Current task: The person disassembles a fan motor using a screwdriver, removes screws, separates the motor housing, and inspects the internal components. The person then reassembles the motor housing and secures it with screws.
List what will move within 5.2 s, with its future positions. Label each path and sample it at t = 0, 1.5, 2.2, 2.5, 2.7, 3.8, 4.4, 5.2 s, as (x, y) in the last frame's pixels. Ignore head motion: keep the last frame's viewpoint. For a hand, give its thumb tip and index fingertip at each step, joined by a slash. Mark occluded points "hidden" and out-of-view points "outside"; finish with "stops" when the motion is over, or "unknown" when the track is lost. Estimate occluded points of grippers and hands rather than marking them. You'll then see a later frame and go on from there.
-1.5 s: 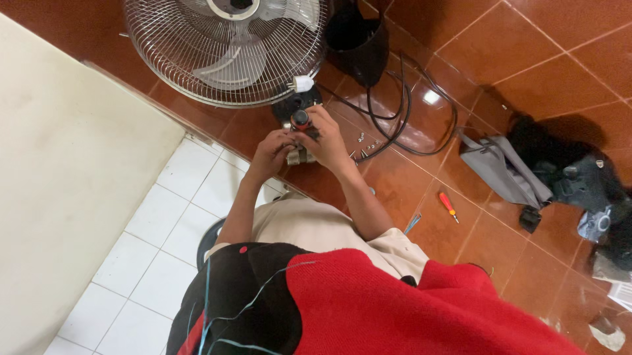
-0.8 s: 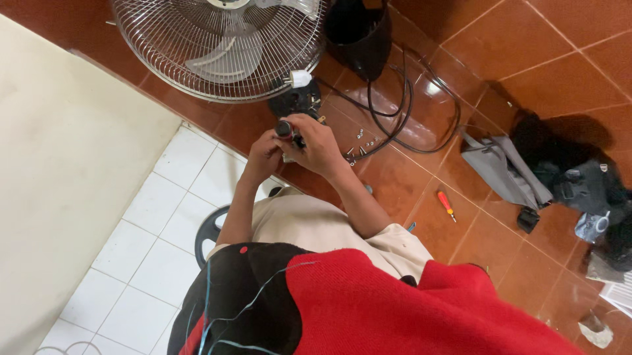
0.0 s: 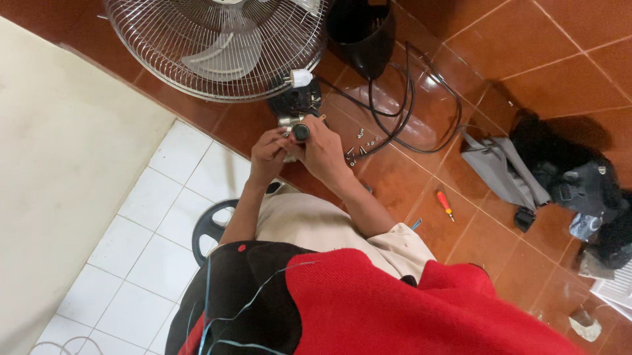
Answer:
large red and black screwdriver: (299, 133) (295, 132) (309, 125) (311, 124) (309, 126) (311, 131) (315, 131) (310, 130)
left hand: (287, 145)/(290, 142) (293, 148)/(297, 137) (292, 142)/(296, 136) (295, 146)/(293, 134) (295, 144)/(296, 136) (298, 146)/(294, 136) (300, 151)/(296, 137) (298, 142)/(291, 137)
right hand: (282, 143)/(297, 135) (295, 146)/(291, 126) (292, 134)/(306, 110) (289, 131)/(300, 117) (288, 133)/(297, 115) (287, 136)/(292, 126) (289, 134)/(292, 127) (284, 138)/(293, 115)

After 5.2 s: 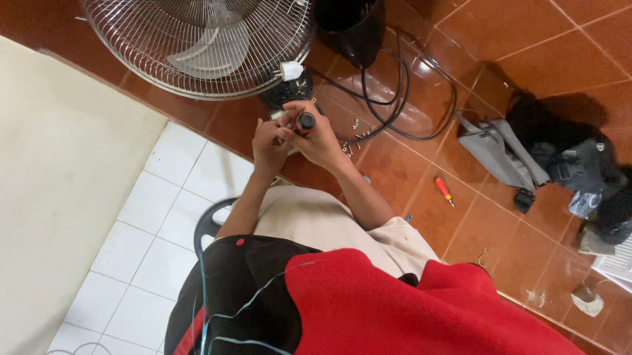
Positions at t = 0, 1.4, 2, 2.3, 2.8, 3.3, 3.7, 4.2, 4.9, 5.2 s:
large red and black screwdriver: (305, 122) (320, 115) (353, 129) (371, 144) (393, 163) (412, 172) (418, 173) (414, 175) (414, 181) (417, 183)
metal fan motor: (288, 131) (295, 127) (298, 112) stops
small metal screw: hidden hidden (316, 146) (324, 162) hidden hidden hidden hidden hidden hidden
left hand: (294, 135)/(287, 130) (285, 133)/(283, 127) (318, 150)/(318, 143) (325, 161)/(329, 157) (358, 159)/(369, 150) (393, 147)/(391, 144) (394, 144)/(394, 141) (396, 148)/(405, 143) (399, 146)/(397, 143) (396, 146)/(394, 143)
right hand: (280, 132)/(287, 108) (300, 124)/(311, 110) (365, 117)/(352, 124) (384, 134)/(372, 140) (405, 153)/(397, 161) (423, 162)/(415, 170) (430, 163)/(420, 170) (428, 168)/(419, 174) (428, 173)/(418, 178) (429, 175)/(420, 181)

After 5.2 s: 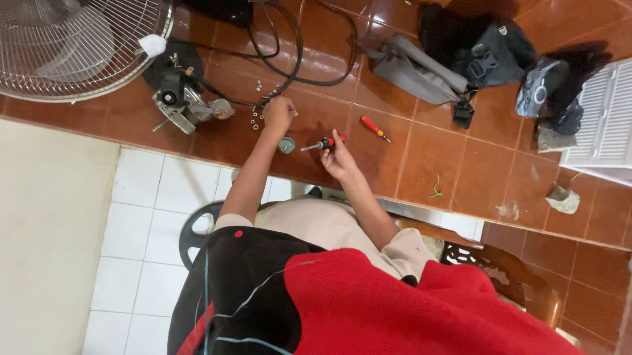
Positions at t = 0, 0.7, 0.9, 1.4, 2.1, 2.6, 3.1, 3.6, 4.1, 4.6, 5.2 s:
large red and black screwdriver: (327, 143) (292, 130) (263, 122) (231, 106) (202, 108) (195, 106) (178, 98) (167, 93) (167, 86) (163, 94) (161, 97)
metal fan motor: (182, 103) (182, 103) (182, 103) (210, 104) (222, 113) (219, 113) (215, 112) (212, 113) (214, 118) stops
left hand: (295, 113)/(293, 111) (225, 138)/(222, 137) (200, 140)/(196, 137) (179, 123)/(167, 111) (190, 124)/(186, 113) (191, 124)/(186, 112) (186, 124)/(182, 116) (188, 124)/(183, 114) (185, 120)/(184, 114) (185, 123)/(184, 117) (186, 124)/(183, 120)
right hand: (336, 130)/(328, 140) (299, 114)/(290, 125) (271, 108)/(262, 117) (233, 106)/(235, 96) (188, 112)/(194, 99) (181, 109)/(186, 97) (164, 105)/(169, 91) (155, 102)/(163, 91) (156, 100)/(164, 87) (156, 113)/(158, 95) (163, 119)/(151, 100)

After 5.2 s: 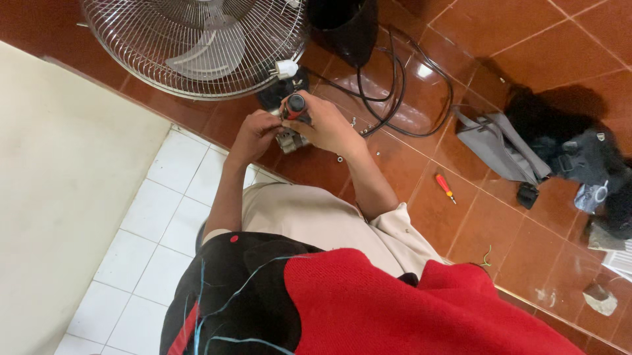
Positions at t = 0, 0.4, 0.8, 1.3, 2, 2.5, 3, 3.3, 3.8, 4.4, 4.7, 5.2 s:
right hand: (286, 126)/(286, 107) (283, 110)/(294, 92) (286, 112)/(298, 94) (288, 111)/(301, 93) (289, 117)/(291, 91) (288, 119)/(292, 94) (286, 117)/(292, 92) (284, 119)/(293, 92) (276, 122)/(298, 100) (272, 119)/(293, 111) (275, 117)/(292, 108) (275, 121)/(287, 110)

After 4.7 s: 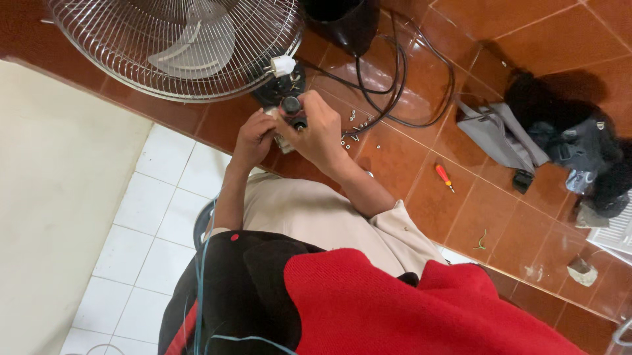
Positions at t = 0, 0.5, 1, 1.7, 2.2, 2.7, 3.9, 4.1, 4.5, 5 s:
large red and black screwdriver: (289, 107) (288, 108) (286, 118) (287, 122) (290, 112) (288, 113) (277, 112) (279, 117) (289, 122) (292, 118)
right hand: (276, 115)/(293, 106) (276, 120)/(288, 108) (281, 134)/(284, 120) (273, 135)/(286, 108) (282, 129)/(275, 106) (267, 125)/(275, 94) (266, 125)/(268, 113) (269, 129)/(270, 120) (267, 128)/(270, 121) (265, 125)/(271, 118)

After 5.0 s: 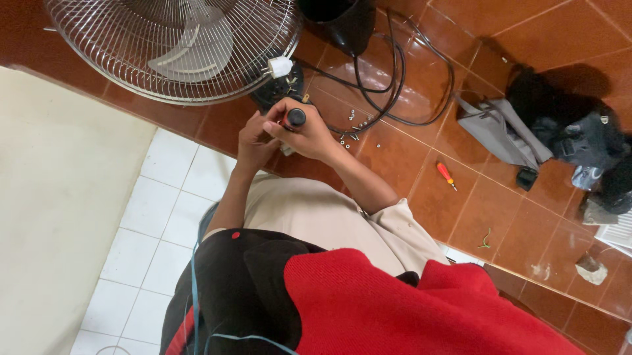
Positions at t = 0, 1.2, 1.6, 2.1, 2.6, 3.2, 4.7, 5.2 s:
large red and black screwdriver: (293, 119) (294, 113) (296, 115) (321, 120) (350, 129) (402, 161) (351, 137) (344, 120)
metal fan motor: (286, 135) (287, 134) (287, 133) (287, 127) (284, 116) (284, 116) (278, 118) (279, 110)
small metal screw: hidden hidden hidden hidden (309, 156) (370, 145) hidden hidden
left hand: (283, 134)/(277, 123) (282, 141)/(282, 124) (279, 137)/(279, 128) (283, 137)/(279, 133) (310, 159)/(309, 154) (369, 149)/(368, 147) (286, 127)/(292, 104) (295, 123)/(275, 94)
right hand: (267, 127)/(272, 120) (268, 121)/(274, 119) (271, 120)/(277, 120) (297, 126)/(297, 123) (375, 104)/(362, 112) (418, 162)/(405, 160) (367, 129)/(353, 131) (361, 112)/(344, 114)

